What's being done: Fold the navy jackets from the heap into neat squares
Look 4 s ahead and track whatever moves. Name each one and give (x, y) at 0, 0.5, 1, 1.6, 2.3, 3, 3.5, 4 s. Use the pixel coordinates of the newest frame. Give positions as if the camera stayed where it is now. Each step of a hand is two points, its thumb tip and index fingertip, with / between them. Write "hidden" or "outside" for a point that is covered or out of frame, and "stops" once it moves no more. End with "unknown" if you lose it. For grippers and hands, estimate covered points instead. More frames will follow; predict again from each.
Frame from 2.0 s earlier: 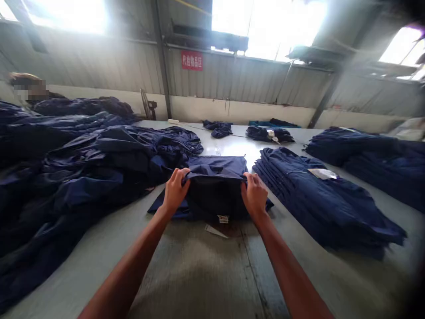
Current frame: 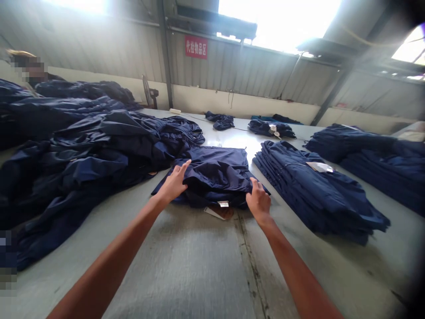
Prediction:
left hand: (185, 184)/(191, 160) (185, 189)/(191, 183) (206, 193)/(206, 174) (214, 183)/(217, 174) (217, 183)/(218, 174) (211, 200)/(214, 186) (218, 205)/(220, 204) (220, 205)/(218, 204)
right hand: (252, 192)/(251, 178) (250, 194)/(251, 183) (226, 190)/(231, 175) (212, 184)/(215, 172) (217, 180)/(217, 172) (227, 192)/(225, 183) (228, 203)/(226, 206) (229, 206)/(229, 210)

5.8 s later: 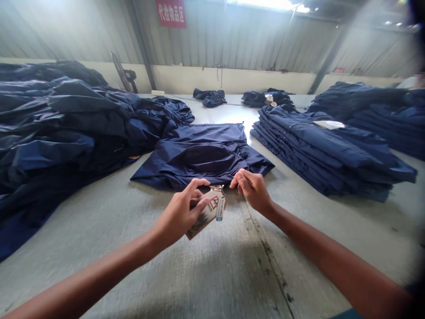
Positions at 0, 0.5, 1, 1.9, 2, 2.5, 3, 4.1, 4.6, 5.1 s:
left hand: (210, 199)/(211, 189) (217, 225)/(225, 218) (214, 231)/(215, 233) (212, 183)/(211, 179) (211, 184)/(209, 182) (216, 184)/(218, 179) (213, 178)/(214, 178) (213, 182)/(215, 182) (217, 182)/(214, 186) (216, 186)/(216, 184)
right hand: (237, 174)/(234, 188) (231, 184)/(231, 194) (231, 182)/(231, 190) (231, 175)/(230, 171) (231, 176)/(232, 173) (234, 177)/(226, 172) (221, 194)/(216, 185) (219, 193)/(218, 186) (224, 183)/(224, 184) (228, 181)/(227, 177)

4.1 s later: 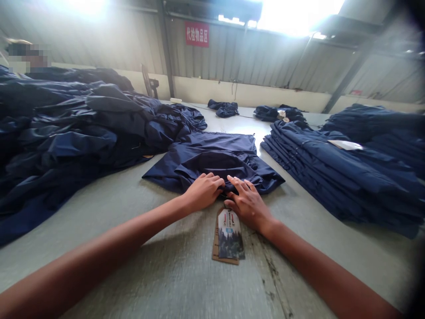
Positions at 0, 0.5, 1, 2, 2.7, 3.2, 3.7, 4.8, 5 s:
left hand: (220, 188)/(222, 189) (224, 189)/(221, 192) (223, 193)/(223, 191) (222, 191)/(220, 193) (221, 193)/(220, 195) (220, 193)/(219, 195) (205, 170)/(209, 162) (218, 176)/(218, 165) (218, 178)/(218, 167)
right hand: (225, 200)/(224, 194) (232, 191)/(231, 192) (235, 190)/(234, 186) (242, 184)/(242, 176) (255, 183)/(247, 179) (267, 176)/(261, 173) (252, 176)/(246, 172) (224, 177)/(223, 167) (223, 180)/(222, 169)

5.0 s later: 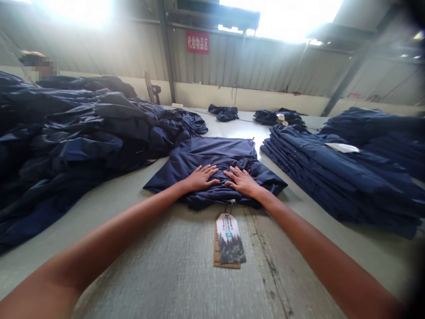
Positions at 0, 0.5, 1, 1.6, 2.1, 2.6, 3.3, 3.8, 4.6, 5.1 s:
navy jacket with hang tags: (217, 172) (215, 189) (214, 189) (213, 193) (213, 193) (213, 193) (213, 193) (210, 202) (209, 189) (207, 193)
left hand: (219, 181)/(219, 170) (221, 204)/(219, 183) (220, 205)/(223, 184) (215, 191)/(222, 187) (215, 201)/(223, 194) (215, 206)/(222, 200) (213, 207)/(221, 199) (182, 144)/(188, 142) (180, 145)/(182, 139) (181, 145)/(180, 143)
right hand: (224, 183)/(223, 172) (221, 202)/(222, 185) (218, 200)/(218, 187) (222, 196)/(219, 188) (224, 203)/(220, 194) (223, 207)/(217, 196) (227, 205)/(220, 195) (244, 152)/(243, 151) (243, 151)/(243, 147) (243, 147)/(243, 147)

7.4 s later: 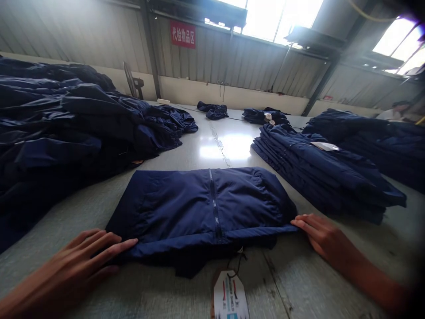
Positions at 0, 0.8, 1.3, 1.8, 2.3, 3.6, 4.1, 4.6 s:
navy jacket with hang tags: (209, 214) (209, 195) (211, 197) (210, 189) (207, 186) stops
left hand: (108, 256)/(134, 241) (178, 226)/(189, 201) (204, 182)/(203, 172) (202, 173)/(198, 166) (201, 163)/(200, 159) (185, 161)/(181, 157) (165, 161)/(162, 156) (167, 160)/(163, 156)
right hand: (313, 228)/(293, 223) (243, 207)/(237, 196) (220, 184)/(223, 174) (217, 175)/(219, 170) (208, 163)/(210, 159) (243, 165)/(243, 160) stops

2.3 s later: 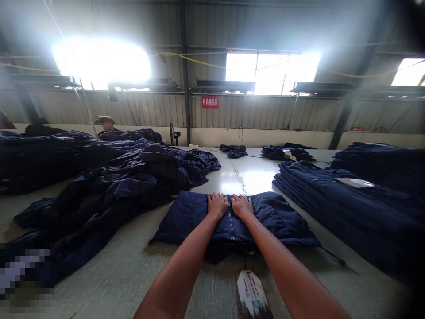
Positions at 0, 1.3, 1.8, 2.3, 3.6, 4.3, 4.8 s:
navy jacket with hang tags: (231, 221) (231, 218) (232, 219) (231, 217) (230, 217) (230, 211) (230, 223)
left hand: (226, 197)/(224, 193) (212, 194)/(209, 191) (197, 194)/(194, 190) (198, 193)/(195, 189) (208, 237)/(217, 226) (205, 228)/(214, 217) (199, 223)/(206, 218)
right hand: (232, 197)/(233, 193) (266, 201)/(266, 195) (266, 200)/(265, 195) (267, 198)/(266, 194) (265, 240)/(253, 228) (264, 224)/(257, 220) (274, 217)/(268, 216)

